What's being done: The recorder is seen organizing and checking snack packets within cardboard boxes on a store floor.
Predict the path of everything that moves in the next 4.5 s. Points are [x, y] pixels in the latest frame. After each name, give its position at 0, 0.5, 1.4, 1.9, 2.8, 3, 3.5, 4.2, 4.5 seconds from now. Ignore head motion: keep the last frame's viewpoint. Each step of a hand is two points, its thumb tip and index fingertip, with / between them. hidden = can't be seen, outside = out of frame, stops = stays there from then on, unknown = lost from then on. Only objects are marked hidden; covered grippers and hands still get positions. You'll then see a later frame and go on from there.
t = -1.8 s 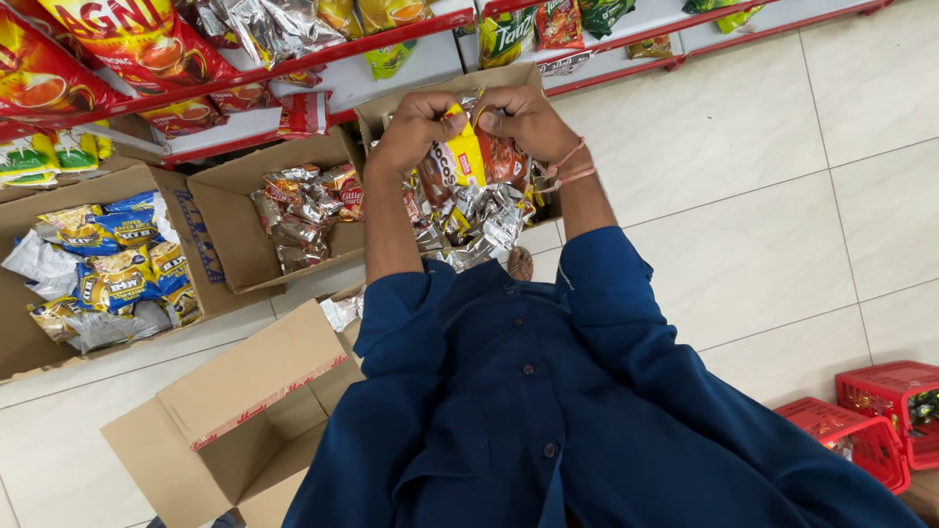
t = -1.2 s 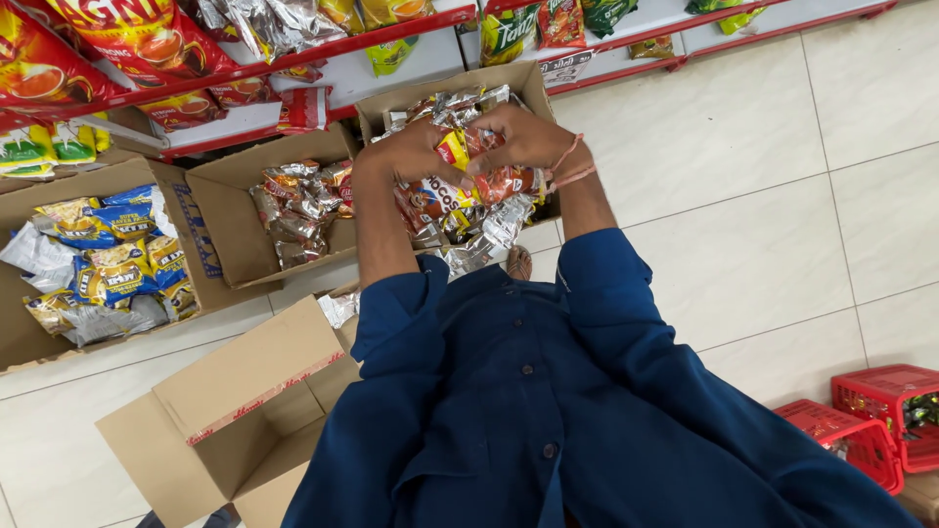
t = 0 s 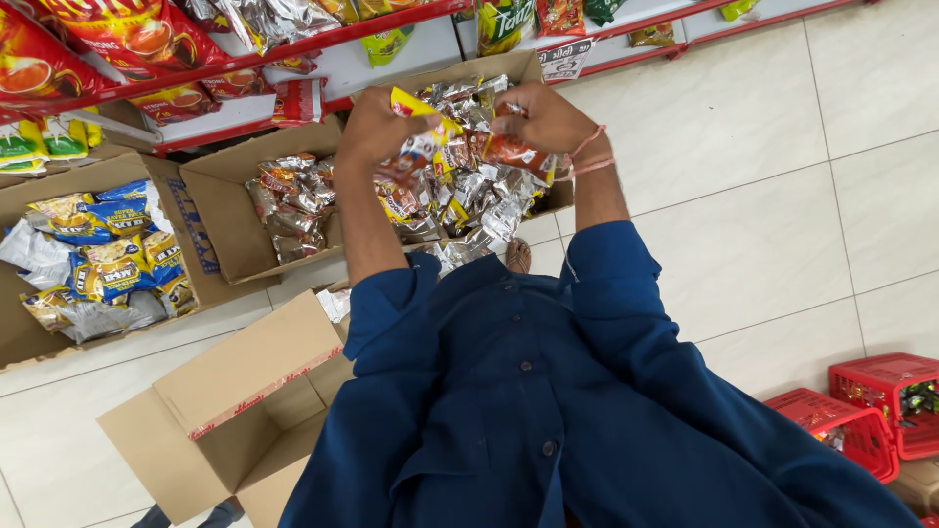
strip of Chocos snack packets: [516, 153] [494, 144] [502, 148] [504, 162] [512, 161] [505, 176] [501, 173] [499, 143] [492, 119]
yellow-brown Chocos packet: hidden hidden [455, 134] [453, 166] [452, 176] [437, 187] [439, 180] [436, 122] hidden
left hand: [437, 130]/[423, 121] [476, 111]/[467, 74] [428, 97]/[414, 69] [472, 114]/[473, 126] [478, 155]/[479, 144] [468, 177]/[461, 164] [462, 166]/[461, 159] [445, 100]/[440, 98] [469, 98]/[464, 63]
right hand: [490, 128]/[494, 124] [465, 96]/[473, 99] [494, 107]/[493, 119] [478, 119]/[481, 137] [478, 118]/[488, 128] [472, 158]/[476, 150] [476, 157]/[477, 150] [480, 107]/[488, 106] [480, 72]/[489, 73]

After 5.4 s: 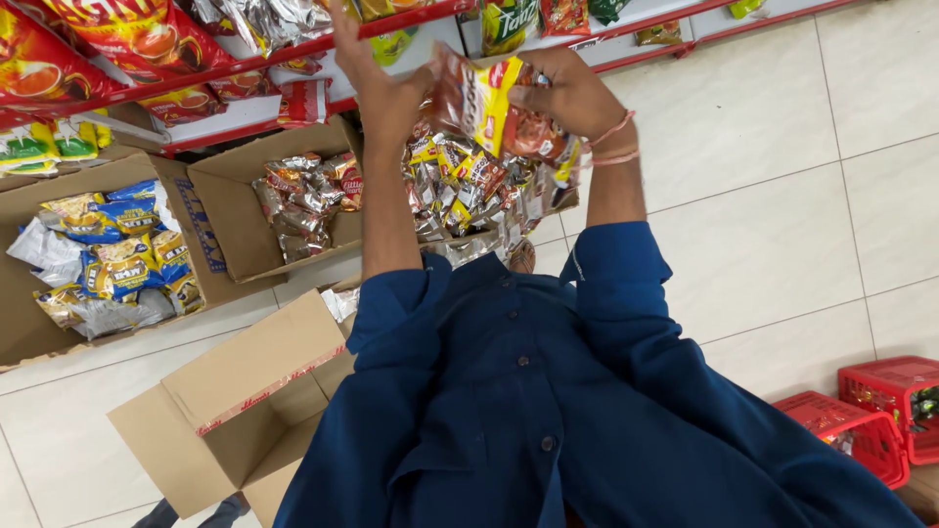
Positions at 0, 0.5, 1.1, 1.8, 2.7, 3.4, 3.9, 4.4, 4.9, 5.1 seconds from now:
strip of Chocos snack packets: [528, 132] [520, 159] [527, 157] [521, 182] [537, 173] [508, 146] [501, 127] [520, 159] stops
yellow-brown Chocos packet: [469, 100] [463, 160] [470, 158] [455, 192] [434, 169] hidden hidden hidden hidden hidden
yellow-brown Chocos packet: hidden hidden hidden hidden hidden hidden [472, 73] [476, 153] [464, 171] [466, 161]
left hand: [432, 61]/[345, 13] [496, 94]/[498, 113] [486, 100]/[482, 116] [485, 191]/[480, 176] [458, 147]/[453, 139] [479, 97]/[476, 84] [460, 87]/[469, 75] [452, 83]/[434, 31] [488, 121]/[494, 130] [484, 113]/[486, 125]
right hand: [512, 96]/[500, 73] [488, 113]/[493, 127] [494, 105]/[491, 119] [494, 176]/[486, 167] [507, 161]/[506, 152] [481, 101]/[494, 90] [532, 59]/[499, 63] [501, 114]/[495, 112] [492, 120]/[491, 125] [494, 111]/[493, 119]

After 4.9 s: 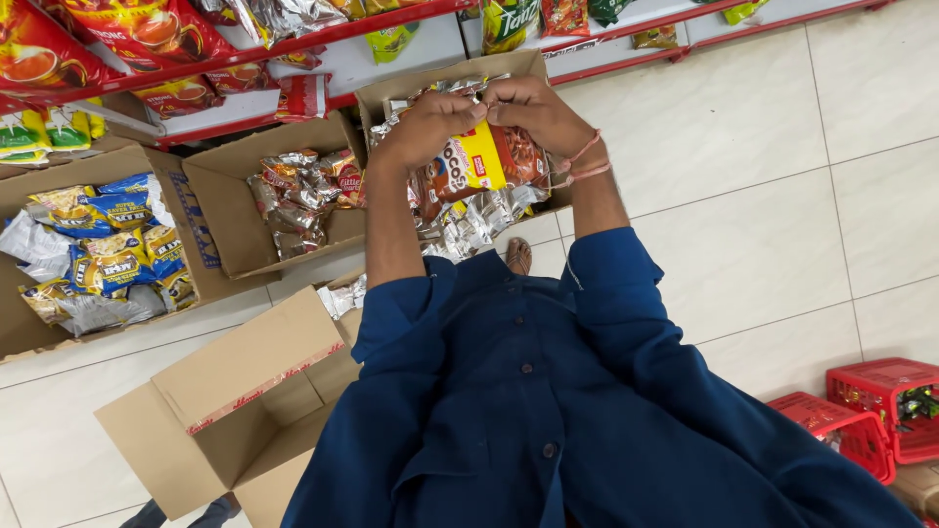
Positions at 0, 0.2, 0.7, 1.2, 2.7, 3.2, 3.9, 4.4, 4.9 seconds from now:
strip of Chocos snack packets: [518, 157] [517, 149] [513, 177] [516, 170] [493, 113] [556, 111] [569, 170] [563, 163] [555, 163]
yellow-brown Chocos packet: [459, 164] [461, 154] [446, 183] [440, 172] hidden hidden hidden hidden hidden
yellow-brown Chocos packet: hidden hidden hidden hidden [474, 65] [504, 79] [505, 169] [501, 166] [498, 164]
left hand: [483, 113]/[489, 122] [479, 105]/[481, 117] [472, 170]/[465, 159] [460, 154]/[458, 147] [482, 94]/[486, 83] [454, 66]/[429, 33] [538, 122]/[528, 138] [528, 117]/[515, 127] [525, 116]/[509, 128]
right hand: [488, 112]/[487, 118] [490, 103]/[489, 111] [479, 159]/[477, 143] [485, 152]/[483, 152] [498, 62]/[493, 65] [556, 67]/[544, 57] [541, 136]/[541, 126] [532, 119]/[528, 118] [527, 122]/[524, 122]

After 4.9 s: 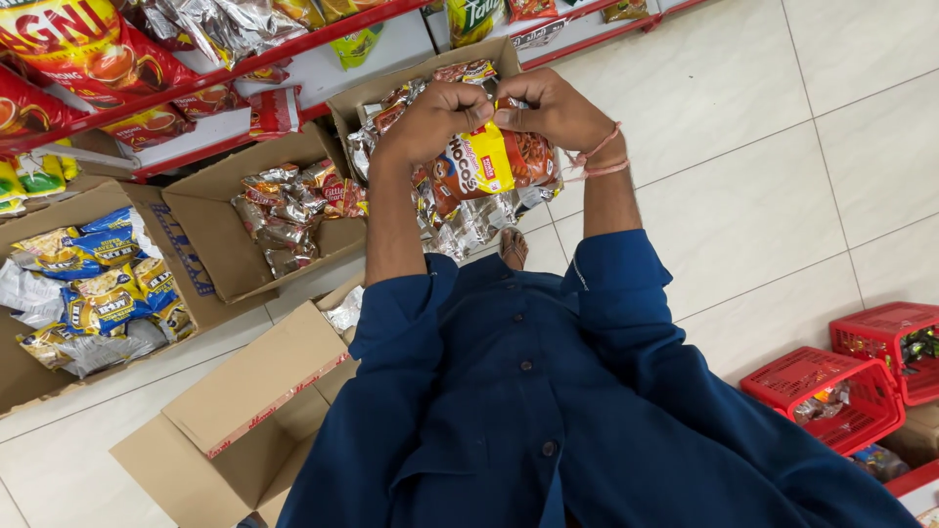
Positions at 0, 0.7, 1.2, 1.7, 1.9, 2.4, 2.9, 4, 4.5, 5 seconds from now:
strip of Chocos snack packets: [528, 157] [525, 164] [520, 180] [523, 183] [522, 181] [525, 185] [541, 172] [510, 105] [535, 109] [538, 156]
yellow-brown Chocos packet: [471, 164] [462, 165] [444, 191] [452, 193] [445, 184] [438, 179] [431, 153] hidden hidden hidden
yellow-brown Chocos packet: hidden hidden hidden hidden hidden hidden hidden [504, 73] [491, 66] [488, 143]
left hand: [493, 112]/[479, 126] [482, 113]/[475, 122] [478, 193]/[461, 181] [481, 189]/[474, 184] [475, 174]/[479, 165] [473, 169]/[476, 161] [461, 136]/[457, 134] [521, 127]/[517, 106] [457, 61]/[468, 47] [485, 86]/[489, 45]
right hand: [494, 119]/[492, 119] [494, 148]/[491, 137] [486, 177]/[493, 162] [493, 179]/[495, 167] [494, 173]/[489, 162] [494, 195]/[490, 177] [508, 161]/[508, 157] [531, 19]/[516, 42] [542, 51]/[533, 53] [507, 117]/[505, 110]

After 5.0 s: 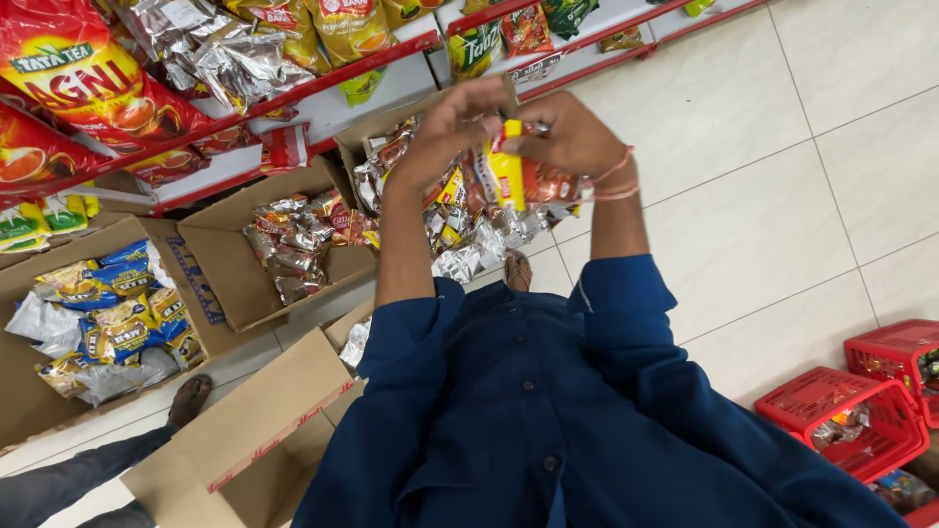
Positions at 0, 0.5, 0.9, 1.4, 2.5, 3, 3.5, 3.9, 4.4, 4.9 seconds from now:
strip of Chocos snack packets: [540, 180] [525, 189] [524, 178] [525, 205] [515, 197] [515, 210] [518, 207] [510, 179] [495, 151] [520, 160]
yellow-brown Chocos packet: [491, 170] [465, 193] [468, 177] [458, 213] [455, 200] [445, 216] [434, 207] [437, 154] hidden hidden
yellow-brown Chocos packet: hidden hidden hidden hidden hidden hidden hidden hidden [485, 124] [467, 108]
left hand: [487, 118]/[489, 80] [495, 142]/[504, 150] [489, 128]/[484, 147] [488, 208]/[476, 196] [476, 185]/[478, 177] [471, 217]/[460, 201] [457, 203]/[456, 184] [455, 145]/[443, 134] [495, 160]/[493, 149] [448, 107]/[435, 90]
right hand: [508, 145]/[507, 139] [493, 146]/[488, 157] [500, 135]/[499, 143] [488, 180]/[499, 172] [491, 172]/[493, 176] [489, 206]/[485, 189] [495, 205]/[494, 197] [486, 161]/[492, 161] [481, 111]/[482, 110] [508, 106]/[499, 99]

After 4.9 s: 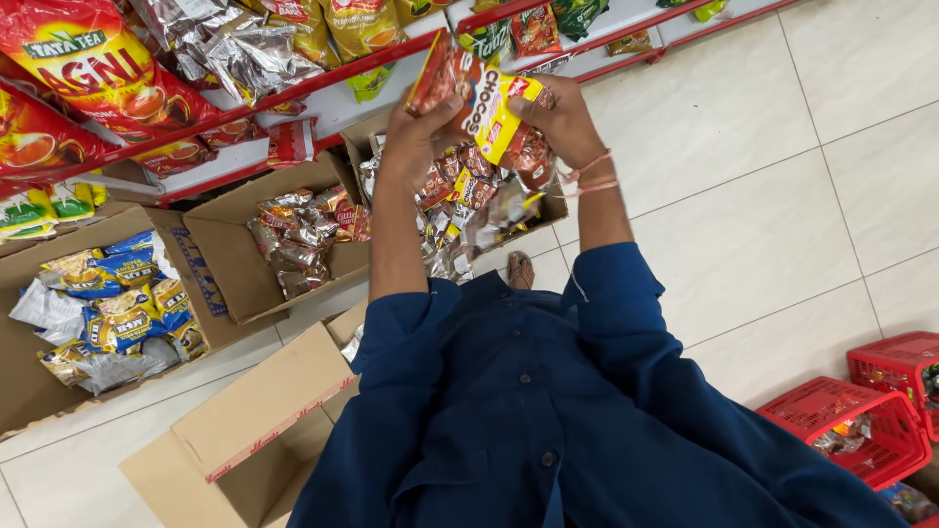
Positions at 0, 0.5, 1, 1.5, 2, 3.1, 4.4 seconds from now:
strip of Chocos snack packets: [524, 151] [527, 191] [510, 189] [521, 204] [517, 201] [510, 176] [488, 162]
yellow-brown Chocos packet: [472, 97] [471, 190] [456, 190] [456, 197] [451, 204] [458, 149] hidden
left hand: [454, 95]/[441, 78] [501, 149]/[499, 148] [481, 146]/[483, 160] [486, 152]/[484, 163] [473, 204]/[463, 195] [462, 125]/[454, 104] [410, 113]/[359, 88]
right hand: [514, 95]/[505, 88] [483, 167]/[480, 155] [481, 152]/[489, 164] [490, 194]/[485, 178] [486, 194]/[482, 186] [486, 150]/[488, 147] [492, 119]/[476, 122]

